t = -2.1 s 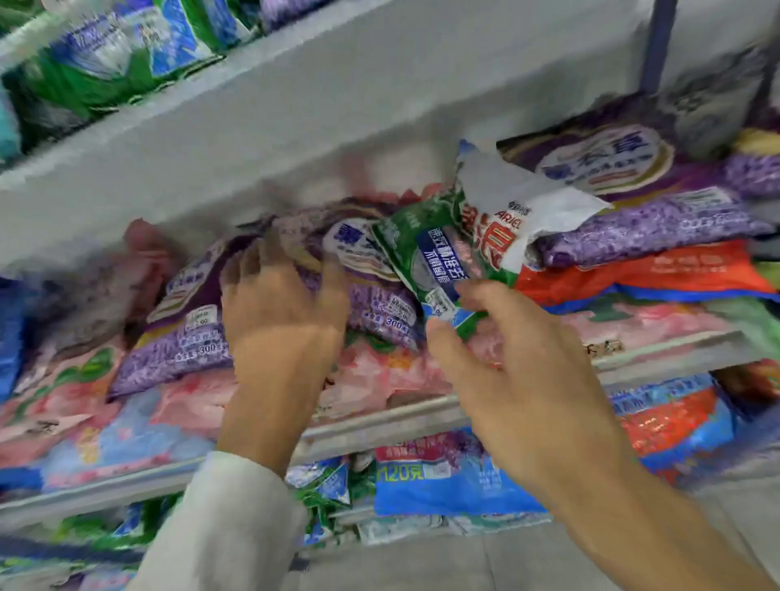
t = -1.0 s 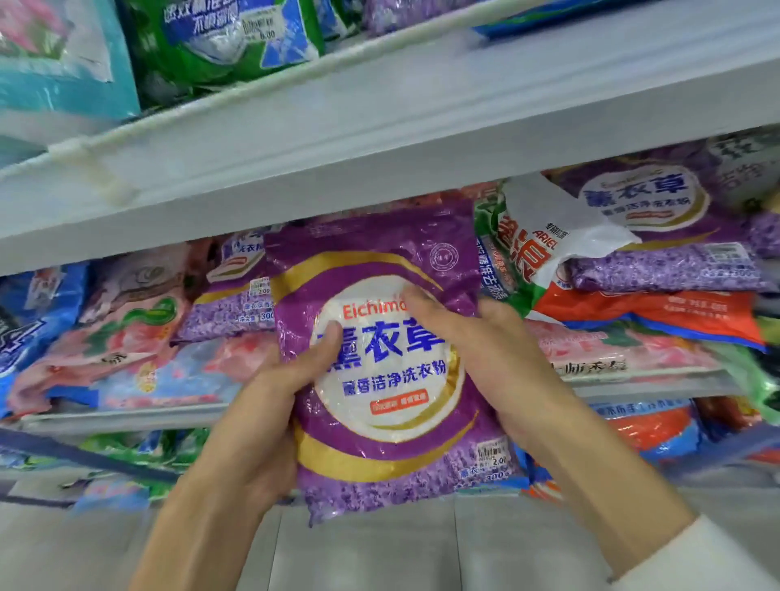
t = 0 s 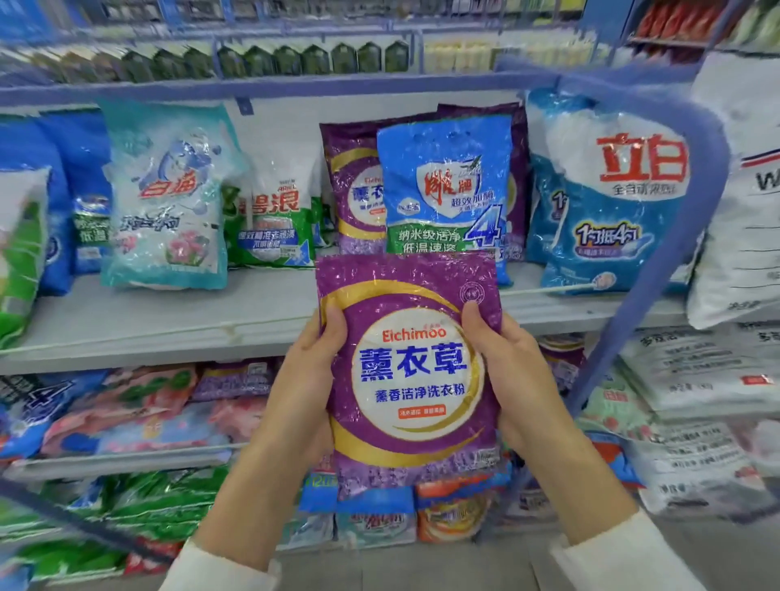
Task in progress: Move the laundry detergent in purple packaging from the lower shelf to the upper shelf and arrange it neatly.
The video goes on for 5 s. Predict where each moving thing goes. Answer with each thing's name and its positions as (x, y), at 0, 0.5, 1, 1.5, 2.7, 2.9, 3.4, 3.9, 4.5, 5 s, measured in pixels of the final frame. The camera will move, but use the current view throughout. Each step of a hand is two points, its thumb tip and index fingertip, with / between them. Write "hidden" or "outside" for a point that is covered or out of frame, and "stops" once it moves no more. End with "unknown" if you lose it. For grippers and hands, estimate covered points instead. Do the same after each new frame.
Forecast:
purple lavender detergent bag: (412, 369) (398, 287) (321, 200) (314, 215) stops
blue Diao detergent bag: (446, 195) (446, 195) (446, 195) (446, 195) (449, 216) (446, 215) (362, 212) (217, 231) (138, 276) (126, 277)
left hand: (347, 301)/(367, 290) (330, 230)/(343, 225) (262, 153)/(281, 157) (270, 174)/(277, 174) (409, 171)/(412, 176) (404, 162)/(407, 163) (290, 152)/(291, 149) (96, 171)/(103, 171) outside/(4, 209) unknown
right hand: (462, 303)/(446, 305) (435, 223)/(423, 233) (349, 154)/(344, 163) (343, 179)/(339, 184) (470, 175)/(471, 176) (475, 170)/(483, 169) (379, 155)/(374, 148) (207, 164)/(201, 159) (96, 203)/(103, 210) (325, 179)/(355, 174)

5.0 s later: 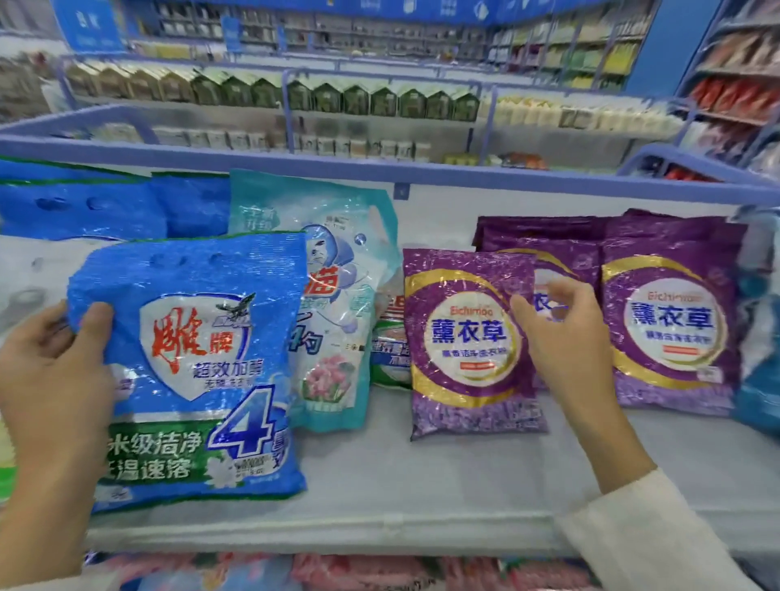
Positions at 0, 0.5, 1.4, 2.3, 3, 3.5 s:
purple lavender detergent bag: (472, 341) (488, 348) (657, 361) (715, 353) (721, 352) (730, 344)
right hand: (508, 298)/(537, 289) (530, 319)/(519, 306) (707, 313)/(682, 316) (774, 294)/(750, 292) (720, 346)/(761, 306) (699, 428)/(745, 342)

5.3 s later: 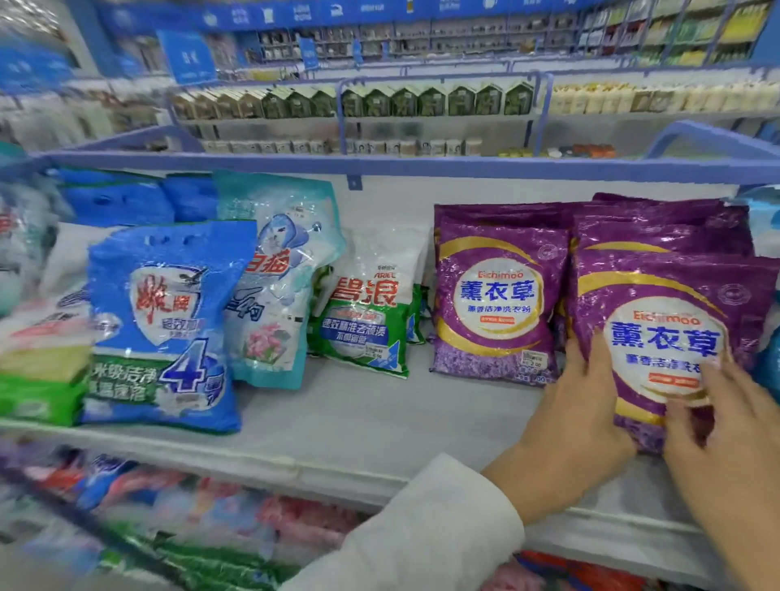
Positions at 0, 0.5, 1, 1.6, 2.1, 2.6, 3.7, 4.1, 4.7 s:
purple lavender detergent bag: hidden (265, 490) (265, 490) (265, 490) (269, 489) (284, 502) outside (425, 550) (494, 344)
left hand: (621, 430)/(615, 323) (489, 474)/(478, 401) outside/(284, 536) (234, 530)/(226, 496) (258, 499)/(253, 474) (259, 508)/(259, 476) outside (344, 493)/(373, 488) (440, 289)/(450, 289)
right hand: (671, 401)/(699, 377) (555, 465)/(580, 435) outside/(428, 581) (318, 520)/(345, 506) (289, 456)/(305, 474) (293, 521)/(293, 491) outside (475, 550)/(458, 513) (559, 276)/(546, 289)

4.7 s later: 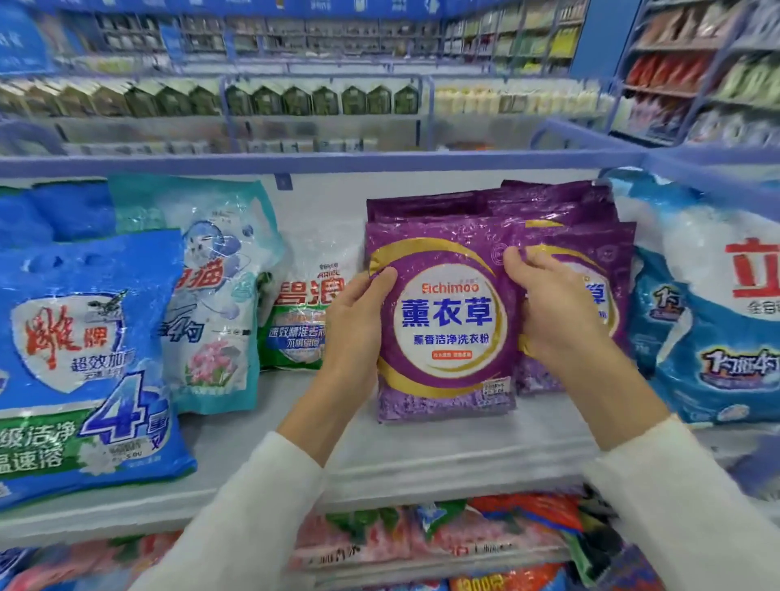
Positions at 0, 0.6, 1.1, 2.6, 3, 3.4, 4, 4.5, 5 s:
purple lavender detergent bag: (444, 319) (439, 295) (436, 305) (424, 264) stops
purple lavender detergent bag: (530, 466) (530, 466) (530, 466) (530, 466) (530, 466) (530, 466) (526, 439) (546, 479) outside
left hand: (399, 273)/(406, 272) (397, 244)/(400, 248) (433, 389)/(399, 353) (433, 401)/(384, 358) outside/(351, 555) outside/(423, 578) (512, 464)/(512, 490) (529, 475)/(525, 491) outside/(574, 574)
right hand: (498, 248)/(489, 261) (482, 211)/(474, 221) (468, 359)/(494, 320) (516, 388)/(513, 348) (563, 590)/(560, 518) (563, 576)/(567, 547) (535, 439)/(554, 433) (548, 504)/(538, 479) outside/(608, 563)

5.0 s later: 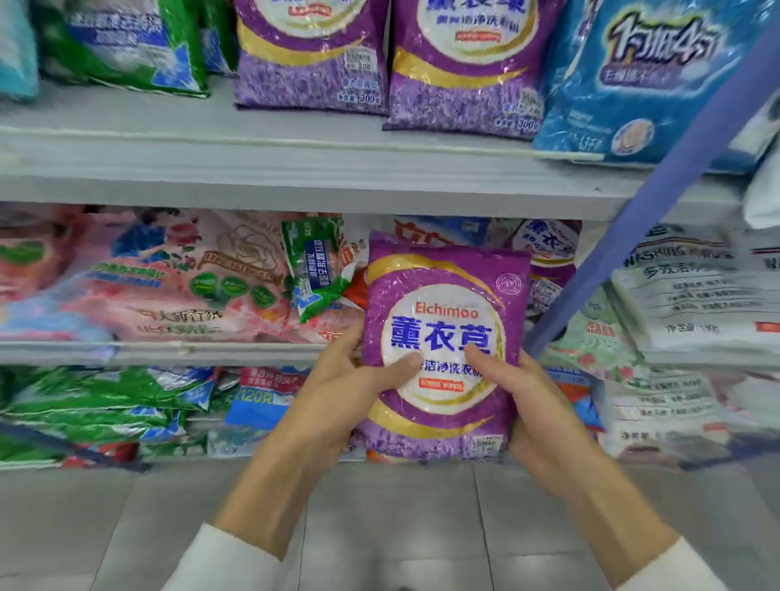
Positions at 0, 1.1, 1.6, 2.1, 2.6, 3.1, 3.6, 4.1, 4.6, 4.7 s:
purple lavender detergent bag: (441, 347) (230, 148) outside (310, 28) (323, 33) (316, 26) (302, 18) (302, 7) outside outside
left hand: (419, 361)/(408, 329) outside outside outside outside outside (272, 113)/(253, 42) (288, 97)/(246, 16) (266, 90)/(224, 45) (237, 94)/(192, 52)
right hand: (461, 354)/(454, 331) (377, 45)/(346, 19) outside outside outside outside (323, 124)/(353, 47) (313, 94)/(344, 49) (330, 83)/(357, 73) (342, 84)/(364, 75)

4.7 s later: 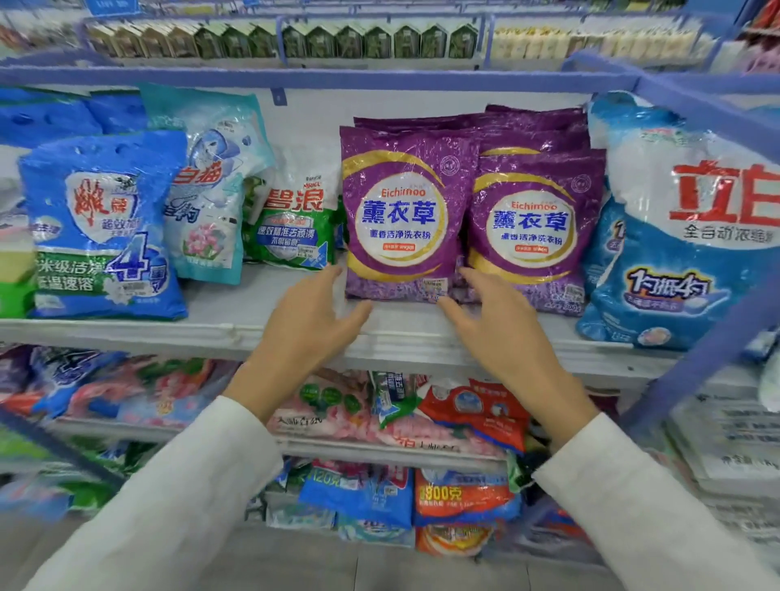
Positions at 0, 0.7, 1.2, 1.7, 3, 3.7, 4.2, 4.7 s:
purple lavender detergent bag: hidden (577, 374) (577, 374) (577, 374) (607, 380) (707, 466) (689, 521) (572, 443)
left hand: (371, 302)/(341, 268) (390, 584)/(362, 520) (535, 534)/(510, 493) (708, 489)/(683, 442) (632, 401)/(585, 392) (734, 496)/(712, 475) (743, 579)/(749, 585) (574, 455)/(590, 450)
right hand: (439, 297)/(451, 279) outside/(593, 567) (658, 581)/(663, 547) (735, 563)/(716, 526) (685, 414)/(666, 422) outside/(752, 511) outside/(758, 571) (721, 495)/(655, 462)

